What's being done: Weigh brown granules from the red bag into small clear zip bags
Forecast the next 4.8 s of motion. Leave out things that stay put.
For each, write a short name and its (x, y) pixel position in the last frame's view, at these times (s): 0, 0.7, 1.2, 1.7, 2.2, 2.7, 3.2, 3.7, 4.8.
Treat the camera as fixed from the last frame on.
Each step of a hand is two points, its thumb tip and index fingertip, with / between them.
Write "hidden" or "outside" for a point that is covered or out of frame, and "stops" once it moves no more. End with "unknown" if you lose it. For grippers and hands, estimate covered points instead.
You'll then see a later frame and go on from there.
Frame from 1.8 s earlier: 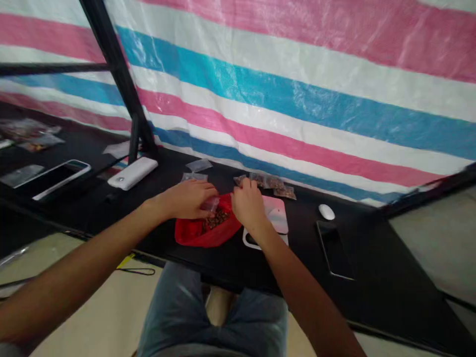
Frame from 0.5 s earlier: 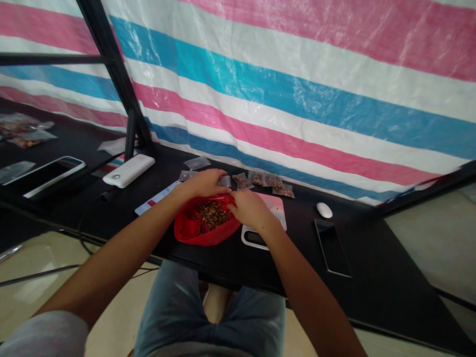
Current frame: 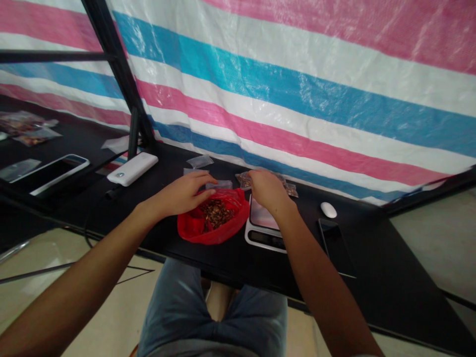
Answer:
red plastic bag of granules: (213, 217) (212, 219) (217, 219) (219, 210) (221, 223) stops
small clear zip bag: (244, 179) (240, 178) (244, 173) (251, 173) (245, 198) (224, 217) (228, 220) (230, 218) (214, 207)
left hand: (216, 191)/(219, 186) (220, 201)/(222, 203) (224, 222)/(216, 207) (240, 229)/(242, 220) (224, 208)/(227, 214) (227, 211)/(223, 223) (228, 220)/(225, 231) (229, 214)/(225, 226) (216, 213)/(211, 203)
right hand: (254, 183)/(247, 181) (246, 186)/(242, 182) (245, 170)/(245, 172) (250, 164)/(253, 170) (248, 185)/(250, 193) (218, 208)/(222, 208) (219, 209)/(224, 216) (229, 208)/(231, 213) (291, 233)/(285, 232)

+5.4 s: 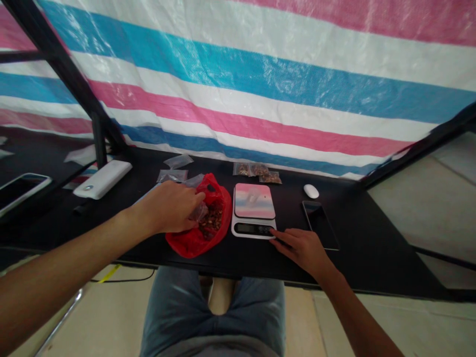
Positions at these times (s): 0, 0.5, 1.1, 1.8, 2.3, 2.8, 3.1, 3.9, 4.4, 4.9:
small clear zip bag: (199, 211) (195, 212) (199, 209) (200, 211) (204, 208) (205, 205) (200, 202) (202, 183) (192, 166) (205, 170)
left hand: (195, 218)/(196, 205) (186, 222)/(201, 205) (187, 201)/(193, 208) (187, 199)/(210, 198) (192, 201)/(193, 210) (193, 198)/(195, 207) (197, 201)/(197, 204) (202, 187)/(207, 178) (202, 164)/(199, 166) (213, 173)/(204, 169)
right hand: (272, 238)/(267, 232) (277, 236)/(273, 227) (278, 234)/(275, 231) (279, 232)/(275, 231) (280, 232)/(276, 231) (280, 232)/(276, 232) (281, 231)/(276, 232) (281, 230)/(276, 232) stops

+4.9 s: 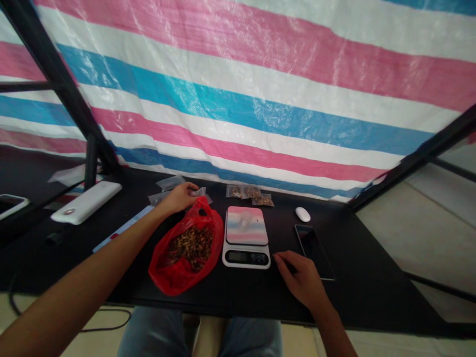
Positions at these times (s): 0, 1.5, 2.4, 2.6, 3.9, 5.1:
small clear zip bag: (251, 191) (233, 183) (202, 223) (194, 227) (188, 232) (189, 235)
left hand: (206, 197)/(198, 192) (235, 183)/(231, 179) (210, 234)/(204, 236) (202, 226)/(199, 239) (191, 242)/(190, 225) (179, 240)/(190, 226)
right hand: (276, 256)/(272, 262) (280, 254)/(275, 257) (199, 217)/(206, 228) (195, 223)/(202, 235) (213, 211)/(216, 224) (215, 212)/(219, 225)

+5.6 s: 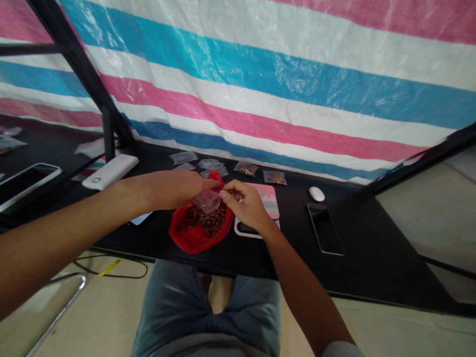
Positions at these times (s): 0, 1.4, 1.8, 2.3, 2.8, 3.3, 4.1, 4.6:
red plastic bag of granules: (202, 219) (202, 219) (202, 216) (198, 202) (197, 206) (196, 202) (203, 220) (203, 224)
small clear zip bag: (207, 200) (203, 155) (205, 167) stops
left hand: (191, 197)/(219, 187) (199, 158)/(195, 150) (207, 189)/(197, 195) (199, 177)/(197, 175) (205, 175)/(204, 179) (197, 177)/(197, 170) (188, 183)/(192, 184) (197, 214)/(212, 211)
right hand: (219, 192)/(221, 197) (232, 184)/(227, 182) (228, 188)/(224, 188) (210, 215)/(212, 212) (202, 240)/(201, 239) (216, 211)/(206, 207) (239, 236)/(226, 229) (224, 225)/(217, 232)

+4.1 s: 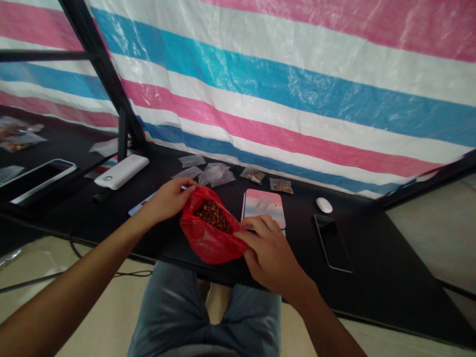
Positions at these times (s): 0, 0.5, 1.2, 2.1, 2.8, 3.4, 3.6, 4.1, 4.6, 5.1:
red plastic bag of granules: (212, 225) (211, 229) (207, 232) (203, 228) (206, 229) (208, 230) (207, 228) (210, 229) (208, 216) (208, 218)
small clear zip bag: (253, 175) (253, 175) (253, 175) (253, 175) (253, 175) (253, 175) (253, 175) (251, 172) (254, 168) (219, 186)
left hand: (197, 187)/(200, 188) (203, 218)/(219, 216) (190, 240)/(209, 209) (195, 233)/(212, 210) (191, 257)/(204, 200) (196, 258)/(205, 200) (201, 244)/(205, 209) (221, 250)/(228, 211) (229, 223)/(222, 191) (222, 187)/(215, 189)
right hand: (245, 244)/(232, 236) (230, 232)/(222, 237) (222, 266)/(227, 231) (209, 230)/(204, 229) (223, 241)/(214, 214) (229, 244)/(216, 210) (228, 242)/(216, 214) (251, 176)/(248, 169) (259, 174)/(255, 162) (230, 197)/(220, 180)

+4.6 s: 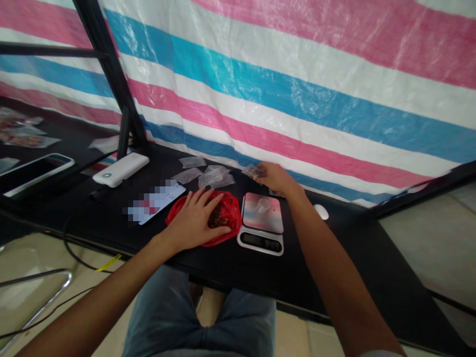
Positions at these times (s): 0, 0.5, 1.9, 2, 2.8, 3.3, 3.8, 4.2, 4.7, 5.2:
small clear zip bag: (254, 173) (221, 190) (221, 210) (219, 210) (207, 208) (210, 209) (209, 209) (207, 204) stops
left hand: (228, 226)/(222, 195) (225, 190)/(216, 192) (228, 223)/(220, 191) (230, 226)/(227, 194) (204, 209)/(206, 200) (207, 203)/(207, 203) (203, 213)/(205, 204) (202, 197)/(208, 200) (200, 204)/(199, 203) (200, 202)/(199, 203)
right hand: (258, 179)/(255, 167) (230, 200)/(222, 183) (230, 211)/(228, 220) (228, 212)/(227, 220) (233, 198)/(234, 212) (232, 198)/(234, 212) (234, 198)/(236, 211) (234, 198)/(237, 210) (246, 191)/(246, 203) (288, 189)/(286, 183)

